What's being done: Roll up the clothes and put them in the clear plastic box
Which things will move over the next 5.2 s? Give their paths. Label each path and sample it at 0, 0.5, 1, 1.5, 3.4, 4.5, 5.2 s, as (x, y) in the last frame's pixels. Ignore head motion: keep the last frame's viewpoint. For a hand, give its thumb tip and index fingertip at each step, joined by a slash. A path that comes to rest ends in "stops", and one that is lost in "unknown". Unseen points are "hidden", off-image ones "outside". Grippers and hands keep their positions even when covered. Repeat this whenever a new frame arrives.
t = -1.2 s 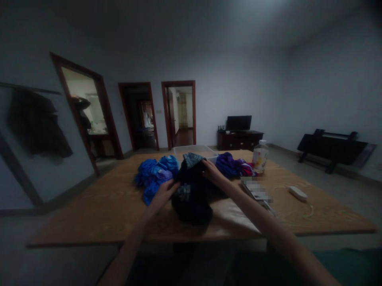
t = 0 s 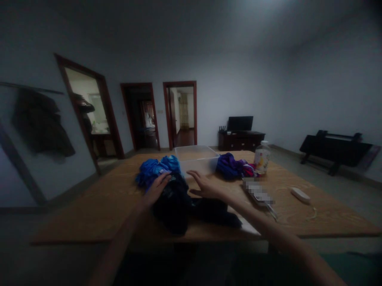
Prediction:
dark navy printed shirt: (179, 204) (201, 200) (186, 202) (165, 210) (160, 217) (191, 200) (192, 201)
left hand: (170, 176)/(172, 173) (188, 213)/(190, 182) (147, 175)/(152, 170) (167, 186)/(168, 180) (170, 180)/(169, 179) (179, 179)/(184, 179) (182, 186)/(181, 182)

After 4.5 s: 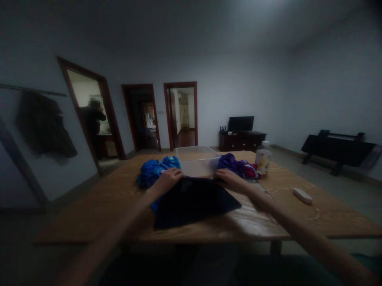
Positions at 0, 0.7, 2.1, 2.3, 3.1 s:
dark navy printed shirt: (192, 201) (193, 202) (202, 205) (206, 200) (199, 203)
left hand: (180, 180)/(185, 179) (183, 186)/(181, 182) (185, 203)/(188, 190) (204, 211)/(205, 191) (196, 200)/(192, 190)
right hand: (218, 183)/(214, 182) (216, 188)/(213, 187) (211, 195)/(206, 193) (211, 187)/(211, 182) (208, 197)/(205, 192)

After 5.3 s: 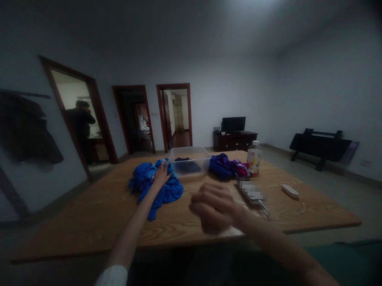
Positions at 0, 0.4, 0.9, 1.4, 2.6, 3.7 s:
royal blue garment: (165, 191) (165, 191) (157, 193) (166, 195) (182, 192) (177, 196)
left hand: (171, 173)/(169, 162) (166, 178)/(167, 178) (159, 178)/(156, 174) (146, 173)/(147, 176) (164, 172)/(166, 178) (169, 180)/(169, 186)
right hand: (201, 217)/(194, 210) (196, 199)/(189, 193) (177, 195)/(176, 195) (198, 183)/(195, 181) (206, 176)/(206, 174) (204, 180)/(203, 181)

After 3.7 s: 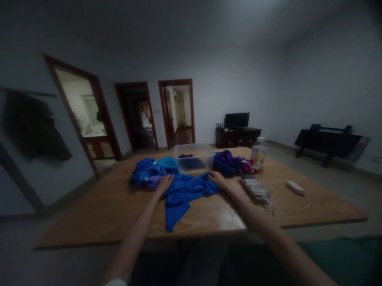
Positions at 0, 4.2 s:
left hand: (174, 176)/(173, 181) (190, 173)/(189, 177)

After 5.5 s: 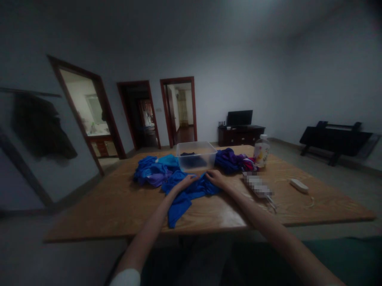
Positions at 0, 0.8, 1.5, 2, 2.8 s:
left hand: (201, 177)/(199, 182) (205, 183)/(203, 181) (205, 181)/(203, 180) (205, 181)/(203, 181) (200, 171)/(199, 174)
right hand: (206, 175)/(206, 177) (205, 174)/(207, 180) (205, 175)/(206, 178) (205, 175)/(206, 179) (213, 170)/(210, 166)

